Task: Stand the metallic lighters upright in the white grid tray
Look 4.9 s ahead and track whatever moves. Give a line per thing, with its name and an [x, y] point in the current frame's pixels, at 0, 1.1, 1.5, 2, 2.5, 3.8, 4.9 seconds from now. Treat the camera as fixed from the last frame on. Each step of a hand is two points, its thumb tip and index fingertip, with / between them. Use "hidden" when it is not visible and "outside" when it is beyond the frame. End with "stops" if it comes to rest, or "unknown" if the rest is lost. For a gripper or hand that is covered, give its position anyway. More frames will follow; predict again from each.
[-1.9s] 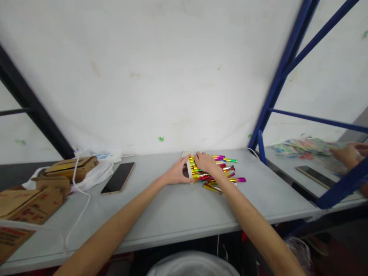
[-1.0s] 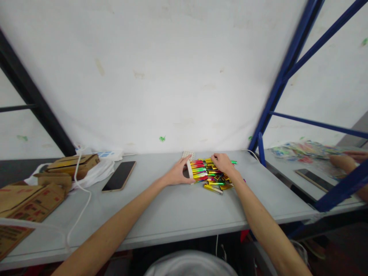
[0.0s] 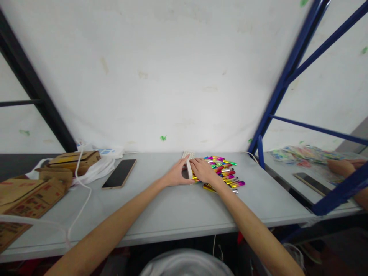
white grid tray: [189, 169] [189, 169] [189, 170] [189, 170] [189, 169] [180, 167] [166, 157]
left hand: [194, 183]/[190, 155] [194, 183]/[190, 155] [194, 183]/[190, 155] [193, 183]/[190, 154] [193, 183]/[190, 155] [183, 179]/[185, 156] [186, 171]/[189, 161]
right hand: [191, 166]/[188, 166] [207, 159]/[207, 164] [210, 156]/[210, 161] [190, 167]/[187, 165] [195, 166]/[195, 169] [195, 168]/[195, 170] [207, 159]/[206, 160]

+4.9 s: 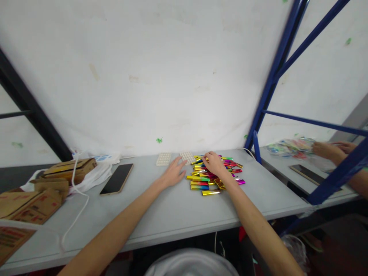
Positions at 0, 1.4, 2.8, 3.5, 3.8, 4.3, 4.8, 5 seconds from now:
white grid tray: [187, 157] [182, 168] [182, 172] stops
black and gold metallic lighter: hidden [204, 157] [190, 158] [192, 160] [189, 162] [190, 162] [182, 161] [177, 161]
left hand: [184, 171]/[187, 161] [178, 175]/[179, 169] [179, 181]/[178, 166] [179, 181]/[177, 170] stops
right hand: [204, 158]/[204, 159] [203, 158]/[202, 157] [186, 157]/[192, 166] [187, 162]/[194, 168] [185, 163]/[193, 169] [186, 162]/[193, 169] [179, 160]/[185, 166] [175, 162]/[179, 166]

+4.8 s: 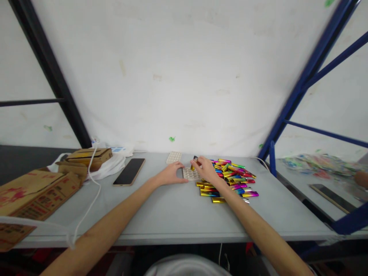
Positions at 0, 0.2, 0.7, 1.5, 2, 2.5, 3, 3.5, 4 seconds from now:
black and gold metallic lighter: [194, 163] [188, 162] stops
pink and gold metallic lighter: hidden hidden hidden [207, 161] [206, 161] [204, 159] [198, 170] [190, 165] [194, 165]
right hand: [190, 161]/[195, 168] [185, 163]/[188, 166] [184, 166]/[186, 168] [210, 162]/[208, 161] [209, 162]/[208, 162] [201, 157]/[201, 157] [196, 157]/[194, 167] [188, 166]/[191, 172] [189, 161]/[194, 171]

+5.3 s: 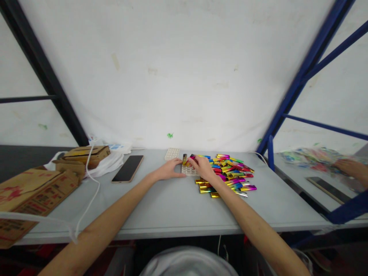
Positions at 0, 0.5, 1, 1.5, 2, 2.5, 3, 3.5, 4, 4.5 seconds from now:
blue and gold metallic lighter: [204, 156] [204, 156] [204, 156] [203, 157] [203, 153] [201, 153] [199, 159] [196, 158] [191, 162] [187, 163]
right hand: [188, 159]/[191, 165] [183, 163]/[187, 161] [207, 157]/[204, 155] [206, 158]/[204, 157] [203, 148]/[206, 155] [198, 149]/[198, 155] [193, 156]/[199, 165] [191, 156]/[194, 163] [187, 161]/[191, 167] [186, 163]/[189, 165]

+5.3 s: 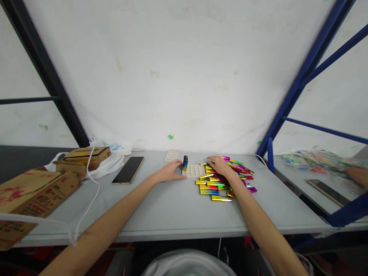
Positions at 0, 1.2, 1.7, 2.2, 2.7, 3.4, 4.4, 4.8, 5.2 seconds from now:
blue and gold metallic lighter: [206, 163] [204, 161] [204, 157] [202, 160] [200, 160] [189, 167] [186, 166] stops
red and gold metallic lighter: hidden hidden hidden hidden hidden [214, 161] [213, 161] [213, 162] [209, 156]
right hand: [209, 162]/[206, 160] [204, 151]/[203, 157] [200, 152]/[197, 156] [196, 159]/[201, 167] [194, 158]/[198, 166] [187, 165]/[189, 170] [197, 157]/[198, 162] [212, 161]/[212, 160] [206, 157]/[206, 156]

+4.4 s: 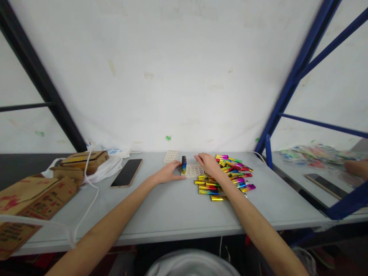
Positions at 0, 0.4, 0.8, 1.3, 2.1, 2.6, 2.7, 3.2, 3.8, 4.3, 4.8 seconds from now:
red and gold metallic lighter: [212, 161] [212, 161] [207, 155] [204, 156] [200, 161] [198, 162] [198, 162] [194, 162] [188, 169] [185, 170] [185, 170]
right hand: [195, 157]/[197, 162] [211, 160]/[211, 160] [204, 156]/[205, 156] [202, 151]/[200, 158] [196, 160]/[200, 166] [192, 160]/[199, 168] [194, 162]/[199, 168] [189, 161]/[191, 167] [183, 169]/[186, 173] [181, 171]/[187, 175] [216, 152]/[217, 148]

